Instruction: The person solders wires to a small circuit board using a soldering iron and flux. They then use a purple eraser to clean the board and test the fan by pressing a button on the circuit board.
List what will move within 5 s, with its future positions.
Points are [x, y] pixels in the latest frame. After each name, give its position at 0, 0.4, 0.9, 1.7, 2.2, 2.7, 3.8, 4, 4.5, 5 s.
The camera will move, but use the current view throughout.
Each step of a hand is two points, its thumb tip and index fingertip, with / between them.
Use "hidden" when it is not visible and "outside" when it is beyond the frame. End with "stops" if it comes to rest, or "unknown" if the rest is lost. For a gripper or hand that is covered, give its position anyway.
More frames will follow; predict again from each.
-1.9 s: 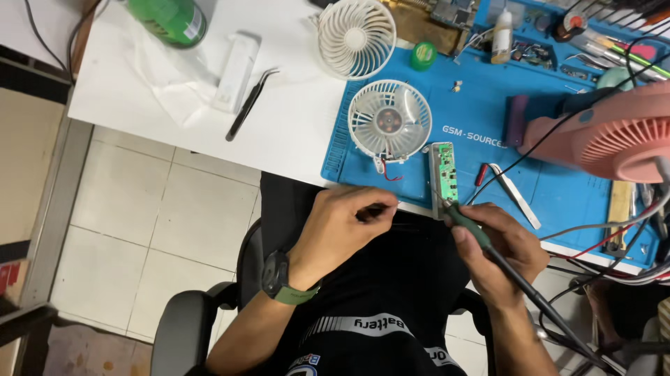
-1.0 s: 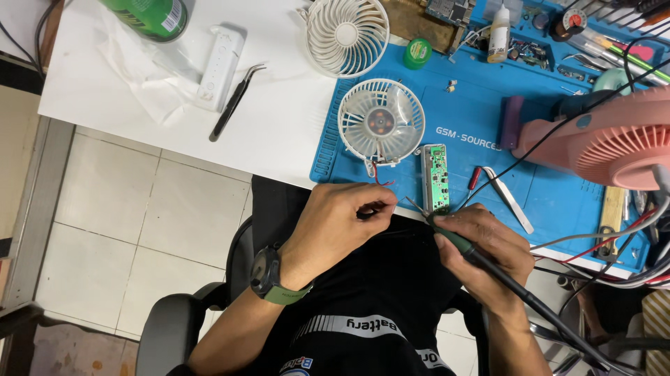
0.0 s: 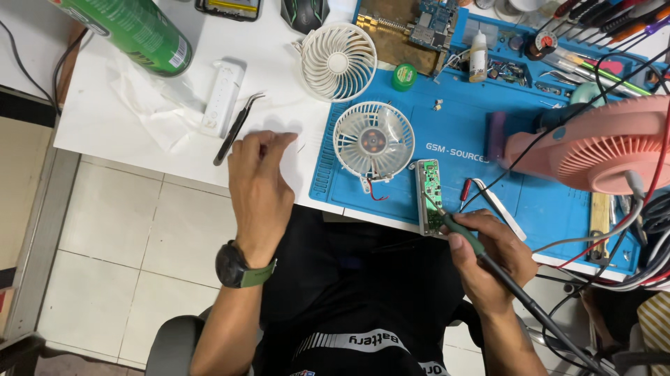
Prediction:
green-handled soldering iron: [483, 255] [476, 251] [471, 244] [441, 250] [439, 252] [440, 253] [436, 244] [435, 243] [436, 242] [448, 246]
left hand: [258, 170]/[292, 133] [388, 205]/[369, 186] [378, 199]/[382, 193] [383, 195]/[387, 194] stops
right hand: [453, 235]/[460, 218] [451, 232]/[456, 216] [453, 236]/[464, 217] [424, 242]/[431, 230] [424, 245]/[430, 233] [424, 246]/[430, 233] [419, 242]/[420, 235] [417, 246]/[420, 235] [417, 247]/[418, 235] [433, 246]/[441, 229]

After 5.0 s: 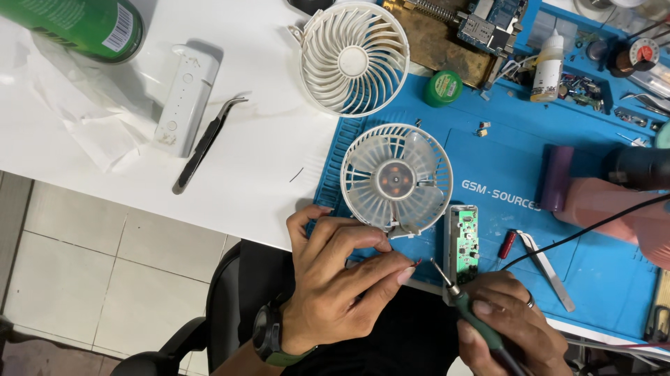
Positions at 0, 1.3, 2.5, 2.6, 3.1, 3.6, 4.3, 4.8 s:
green-handled soldering iron: [484, 329] [476, 329] [527, 313] [563, 336] outside outside [579, 370] [539, 326]
small flux bottle with white nozzle: [548, 69] [548, 69] [548, 69] [548, 69] [569, 44] [608, 168] [497, 312] [470, 296]
white mini fan head with blades and wires: [396, 180] [397, 180] [394, 163] [394, 163] [394, 163] [394, 163] [394, 163] [399, 169]
left hand: [405, 266]/[409, 265] [400, 267]/[405, 266] [303, 171]/[297, 155] [360, 136]/[395, 108] [600, 77]/[544, 43] [616, 235]/[582, 214] [386, 302]/[383, 279] [420, 270]/[414, 263]
right hand: [461, 323]/[476, 305] [453, 319]/[463, 302] [511, 299]/[534, 291] [550, 327]/[575, 299] outside outside [481, 335]/[563, 347] [457, 306]/[519, 321]

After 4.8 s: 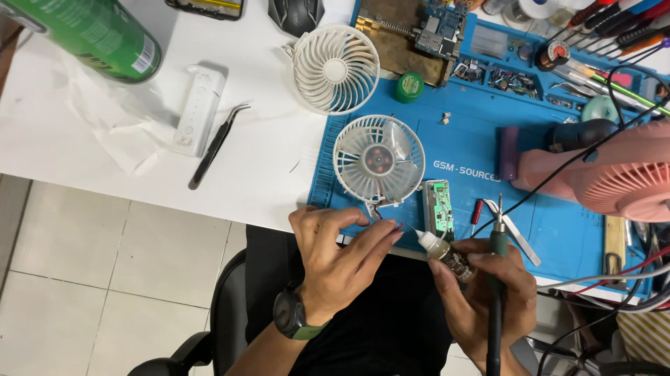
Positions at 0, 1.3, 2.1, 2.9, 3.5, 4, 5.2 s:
green-handled soldering iron: [498, 266] [495, 275] [492, 277] [489, 278] [508, 276] [540, 251] [524, 144]
small flux bottle with white nozzle: [445, 255] [440, 255] [438, 254] [436, 255] [456, 252] [486, 234] [484, 129]
right hand: [435, 264]/[482, 263] [434, 268]/[476, 270] [435, 271]/[477, 267] [437, 269]/[453, 271] [454, 266]/[492, 269] [487, 254]/[524, 243] [476, 136]/[517, 130]

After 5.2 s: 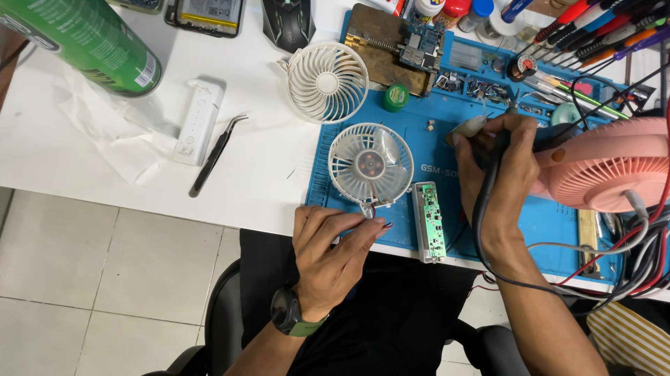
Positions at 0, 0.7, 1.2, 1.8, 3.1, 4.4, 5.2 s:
green-handled soldering iron: [500, 144] [451, 296] [450, 289] [448, 290] [438, 289] stops
right hand: [458, 138]/[493, 131] [423, 287]/[441, 267] [427, 284]/[441, 263] [424, 284]/[440, 261] [416, 284]/[424, 265] [414, 286]/[427, 266] [413, 282]/[422, 264]

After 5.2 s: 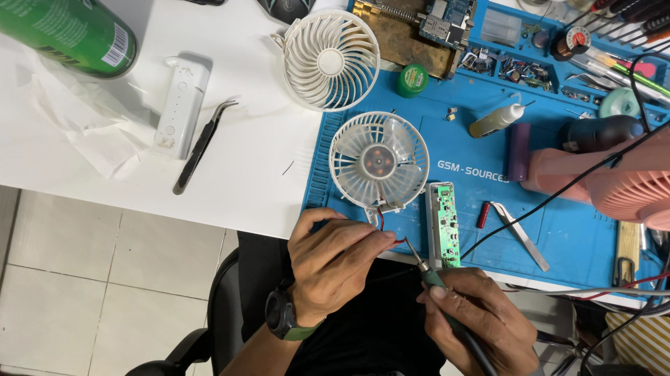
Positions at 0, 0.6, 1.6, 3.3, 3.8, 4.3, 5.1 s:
green-handled soldering iron: [452, 316] [452, 318] [453, 316] hidden hidden hidden [559, 275]
white mini fan head with blades and wires: [378, 161] [378, 161] [378, 162] [382, 159] [379, 158] [394, 148] [402, 125]
left hand: [388, 235]/[394, 235] [390, 235]/[392, 235] [391, 236]/[394, 235] [385, 236]/[387, 225] [375, 236]/[386, 225] [410, 218]/[435, 213] [445, 173]/[455, 188]

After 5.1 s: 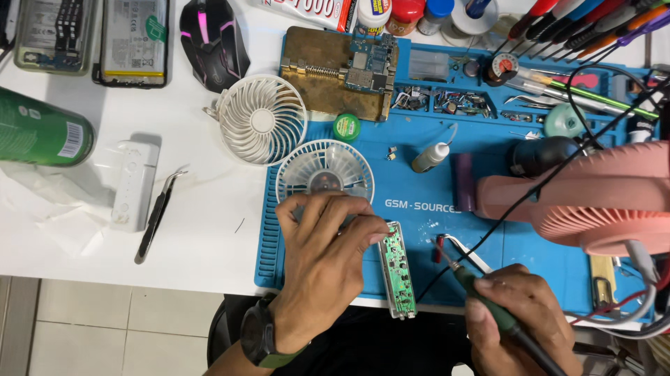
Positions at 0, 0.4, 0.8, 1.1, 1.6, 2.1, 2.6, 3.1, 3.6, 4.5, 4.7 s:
green-handled soldering iron: [498, 314] [476, 291] [461, 292] [458, 289] [456, 289] [452, 290] [453, 291] [452, 290] [452, 291] [474, 290] [473, 289]
left hand: [372, 222]/[382, 236] [377, 218]/[385, 228] stops
right hand: [475, 301]/[485, 288] [457, 279]/[461, 264] [442, 282]/[441, 271] [435, 284]/[438, 273] [433, 282]/[432, 275] [431, 282]/[428, 275] [432, 281]/[429, 277] [432, 282]/[430, 276] [432, 283]/[430, 279] [448, 284]/[454, 263] [448, 279]/[452, 261]

